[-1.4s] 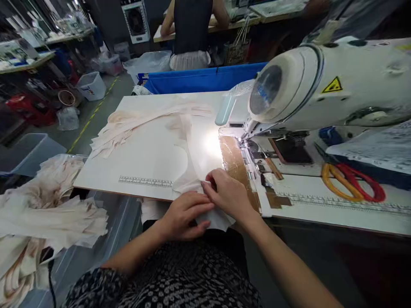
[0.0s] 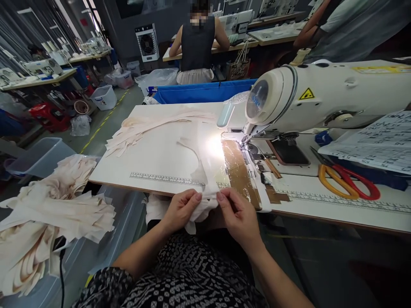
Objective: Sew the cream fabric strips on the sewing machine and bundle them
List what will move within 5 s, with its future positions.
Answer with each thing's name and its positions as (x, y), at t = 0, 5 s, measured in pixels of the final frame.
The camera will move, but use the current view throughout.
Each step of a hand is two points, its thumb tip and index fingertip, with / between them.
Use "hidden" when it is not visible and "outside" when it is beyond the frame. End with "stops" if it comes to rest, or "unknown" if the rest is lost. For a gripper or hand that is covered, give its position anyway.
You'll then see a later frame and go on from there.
left hand: (199, 192)/(191, 206) (179, 123)/(179, 122)
right hand: (219, 193)/(221, 202) (291, 180)/(285, 179)

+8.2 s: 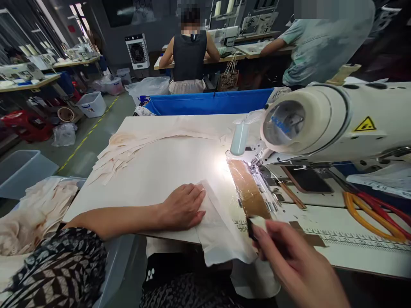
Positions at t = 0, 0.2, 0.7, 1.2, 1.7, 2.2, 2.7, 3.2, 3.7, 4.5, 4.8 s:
cream fabric piece: (220, 235) (216, 235) (216, 234) (216, 236) (214, 235) (213, 235) (213, 235) (211, 235) (215, 236) stops
small black tool with cream wrapping: (254, 228) (210, 188) (205, 184) (204, 184) (207, 190) (208, 191) (217, 206) (213, 200) (226, 211) (231, 228) (229, 221)
left hand: (203, 212)/(204, 192) (203, 212)/(203, 192) (205, 214)/(204, 192) (205, 214)/(203, 193) (204, 213)/(204, 193) (203, 211)/(205, 192) (202, 214)/(204, 194) (201, 216)/(207, 199) (198, 220)/(207, 204) (201, 225)/(211, 211) (204, 230)/(215, 215)
right hand: (254, 231)/(255, 230) (210, 187)/(213, 193) (204, 183)/(208, 188) (203, 182)/(206, 187) (206, 190)/(212, 199) (207, 190)/(209, 195) (215, 205)/(220, 214) (212, 201)/(214, 206) (227, 212)/(228, 218) (229, 227)/(235, 239) (229, 222)/(231, 230)

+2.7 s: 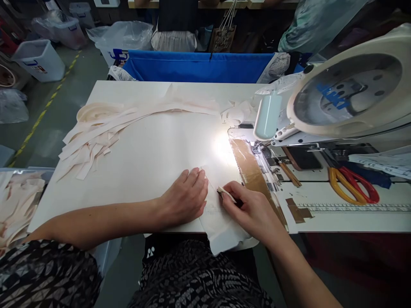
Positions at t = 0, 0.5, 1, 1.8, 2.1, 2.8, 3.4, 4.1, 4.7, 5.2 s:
cream fabric piece: (218, 222) (217, 222) (220, 222) (218, 223) (220, 223) (219, 220) (222, 211) (228, 214) (212, 181) (215, 188)
small black tool with cream wrapping: (223, 193) (218, 187) (234, 198) (239, 215) (236, 208) (245, 220) (241, 213) (249, 231) (229, 192) (235, 204)
left hand: (205, 201)/(206, 179) (205, 203)/(210, 185) (200, 207)/(210, 190) (205, 212)/(215, 197) (209, 218)/(219, 201) (210, 216)/(220, 202) (213, 226)/(227, 213) (212, 224)/(225, 213) (211, 206)/(217, 192) (210, 208)/(217, 194)
right hand: (221, 192)/(226, 201) (217, 188)/(219, 193) (236, 200)/(235, 205) (238, 215)/(243, 225) (237, 210)/(239, 216) (247, 222)/(251, 232) (242, 216)/(239, 217) (249, 230)/(248, 237) (229, 193)/(230, 196) (235, 205)/(239, 214)

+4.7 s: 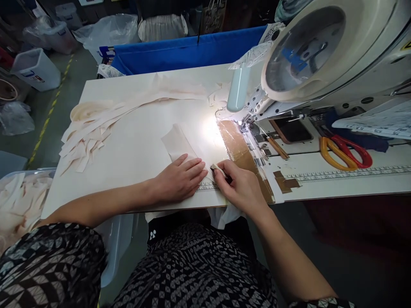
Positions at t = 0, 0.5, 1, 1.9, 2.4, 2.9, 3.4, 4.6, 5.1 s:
cream fabric piece: (200, 163) (204, 168) (208, 174) (212, 170) (212, 171) (212, 157) (212, 158) (215, 163) (213, 157)
small black tool with cream wrapping: (216, 170) (222, 181) (224, 181) (235, 190) (239, 198) (228, 178) (225, 177) (236, 190) (230, 180)
left hand: (199, 185)/(206, 172) (199, 187)/(206, 174) (199, 195)/(213, 180) (215, 206)/(223, 191) (214, 205)/(223, 192) (209, 190)/(218, 179) (211, 192)/(218, 180) (207, 189)/(216, 177) (212, 193)/(220, 182)
right hand: (216, 171)/(217, 174) (222, 181)/(226, 189) (224, 182)/(225, 187) (235, 191)/(237, 197) (240, 200)/(242, 208) (226, 178)/(233, 185) (223, 177)/(228, 184) (237, 192)/(244, 200) (231, 180)/(237, 189)

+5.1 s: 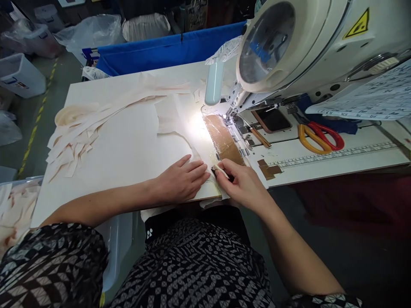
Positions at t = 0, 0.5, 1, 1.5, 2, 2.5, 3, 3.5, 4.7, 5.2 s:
small black tool with cream wrapping: (217, 171) (221, 178) (223, 178) (230, 187) (221, 171) (218, 170) (221, 175) (227, 178) (216, 165) (224, 170)
left hand: (201, 185)/(209, 175) (201, 187)/(208, 175) (202, 195)/(214, 181) (203, 194)/(214, 181) (203, 185)/(211, 174) (205, 186)/(212, 173) (205, 186)/(212, 173) (205, 193)/(216, 180) (203, 183)/(209, 169) (202, 188)/(214, 174)
right hand: (217, 171)/(224, 179) (221, 179)/(230, 186) (223, 179)/(230, 188) (229, 189)/(240, 196) (221, 172)/(225, 179) (219, 172)/(219, 174) (221, 177)/(221, 182) (227, 180)/(227, 184) (216, 168)/(220, 174) (225, 171)/(228, 178)

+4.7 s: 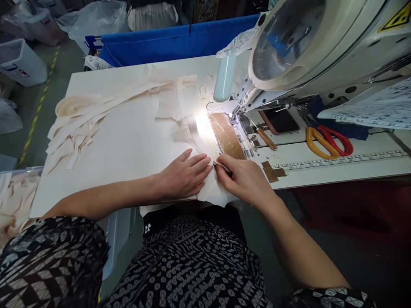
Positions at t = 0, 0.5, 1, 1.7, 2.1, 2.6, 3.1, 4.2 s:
cream fabric piece: (205, 150) (210, 153) (212, 159) (214, 159) (214, 160) (210, 152) (208, 153) (211, 157)
small black tool with cream wrapping: (219, 165) (228, 171) (235, 180) (233, 178) (241, 185) (228, 166) (231, 174) (240, 183)
left hand: (204, 182)/(212, 168) (203, 187)/(216, 174) (200, 188)/(215, 174) (212, 192)/(222, 180) (209, 187)/(219, 179) (205, 181)/(216, 170) (205, 181)/(216, 170) (211, 193)/(223, 178)
right hand: (219, 167)/(223, 174) (229, 172)/(231, 178) (234, 182)/(240, 188) (232, 179)/(238, 185) (241, 186)/(248, 193) (227, 168)/(239, 175) (232, 176)/(239, 183) (241, 186)/(248, 193)

